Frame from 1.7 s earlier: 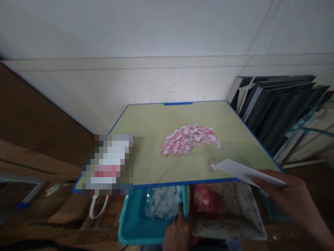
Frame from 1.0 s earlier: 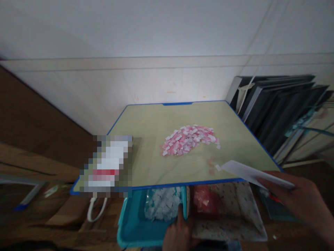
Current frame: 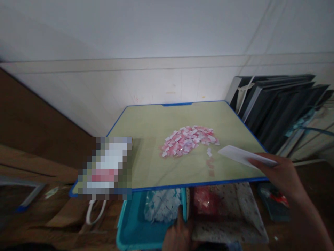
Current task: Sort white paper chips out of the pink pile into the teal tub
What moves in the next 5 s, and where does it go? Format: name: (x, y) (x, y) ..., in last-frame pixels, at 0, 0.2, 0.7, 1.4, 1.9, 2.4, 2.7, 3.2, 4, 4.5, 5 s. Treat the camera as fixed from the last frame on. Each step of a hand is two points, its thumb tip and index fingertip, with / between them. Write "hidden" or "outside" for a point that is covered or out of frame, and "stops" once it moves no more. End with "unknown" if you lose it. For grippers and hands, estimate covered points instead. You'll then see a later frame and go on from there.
white paper card: (244, 158) (240, 157) (219, 154) (225, 169) (244, 150) (241, 146) (240, 147) (240, 162) (235, 165) (225, 182) (229, 181)
right hand: (249, 160)/(247, 159) (247, 160)/(245, 160) (227, 157)/(233, 160) (231, 170)/(233, 172) (250, 154)/(247, 153) (248, 149)/(245, 148) (247, 150)/(244, 149) (247, 164)/(242, 162) (239, 168)/(232, 164) (235, 184)/(224, 180) (235, 184)/(224, 181)

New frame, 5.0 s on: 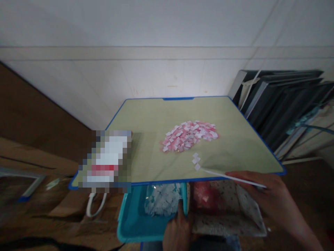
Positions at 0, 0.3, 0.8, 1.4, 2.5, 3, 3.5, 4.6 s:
white paper card: (231, 178) (211, 184) (220, 181) (220, 161) (214, 155) (223, 163) (203, 160) (160, 177)
right hand: (238, 181)/(227, 178) (225, 185)/(212, 182) (226, 185)/(215, 182) (222, 164)/(216, 162) (220, 155)/(217, 154) (227, 162)/(228, 163) (208, 161)/(208, 163) (168, 178)/(169, 183)

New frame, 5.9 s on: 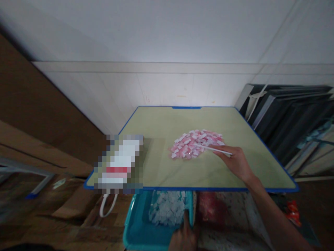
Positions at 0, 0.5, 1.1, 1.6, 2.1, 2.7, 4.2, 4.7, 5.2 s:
white paper card: (212, 149) (223, 160) (225, 163) (227, 167) (232, 174) (233, 186) (234, 166) (224, 163) (220, 169)
left hand: (194, 244)/(198, 219) (191, 242)/(199, 220) (197, 250)/(197, 225) outside/(198, 222) outside/(198, 221) outside/(198, 227) outside/(197, 229) outside/(197, 222) outside/(197, 224)
right hand: (214, 154)/(208, 151) (227, 161)/(218, 158) (230, 165)/(219, 163) (237, 168)/(226, 166) (239, 177)/(229, 174) (245, 191)/(233, 187) (238, 170)/(231, 168) (234, 166)/(240, 170) (229, 169)/(234, 172)

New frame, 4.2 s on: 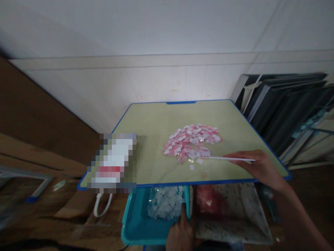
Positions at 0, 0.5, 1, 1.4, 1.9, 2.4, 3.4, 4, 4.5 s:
white paper card: (228, 159) (219, 157) (214, 162) (222, 169) (226, 166) (226, 179) (191, 180) (178, 179) (220, 160)
right hand: (232, 162)/(225, 161) (228, 158)/(234, 162) (223, 162)/(228, 165) (229, 171)/(234, 175) (231, 168)/(225, 169) (231, 181)/(221, 182) (198, 179)/(189, 181) (182, 182)/(176, 185) (224, 165)/(221, 164)

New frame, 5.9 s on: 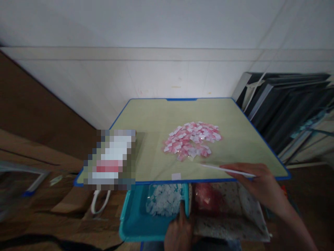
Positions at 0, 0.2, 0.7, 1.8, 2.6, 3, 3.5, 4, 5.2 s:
white paper card: (226, 170) (234, 171) (236, 164) (235, 167) (242, 169) (237, 166) (236, 157) (233, 163) (212, 166)
right hand: (229, 174)/(219, 171) (242, 175)/(232, 172) (240, 165)/(231, 163) (244, 170)/(234, 167) (250, 174)/(240, 170) (242, 169)/(233, 169) (242, 162)/(234, 163) (238, 165)/(230, 167) (218, 165)/(209, 168)

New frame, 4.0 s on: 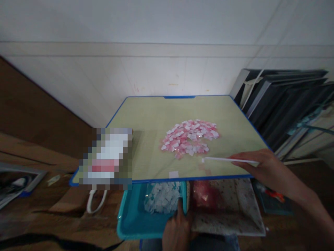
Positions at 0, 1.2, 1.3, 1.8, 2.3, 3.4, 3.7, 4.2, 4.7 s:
white paper card: (231, 161) (210, 164) (211, 162) (185, 167) (200, 164) (214, 179) (223, 176) (218, 176) (219, 163)
right hand: (235, 163)/(227, 165) (216, 163)/(207, 166) (216, 162)/(207, 165) (195, 163)/(187, 168) (206, 165)/(198, 166) (226, 187)/(212, 184) (238, 186)/(219, 185) (229, 185)/(213, 182) (231, 168)/(219, 164)

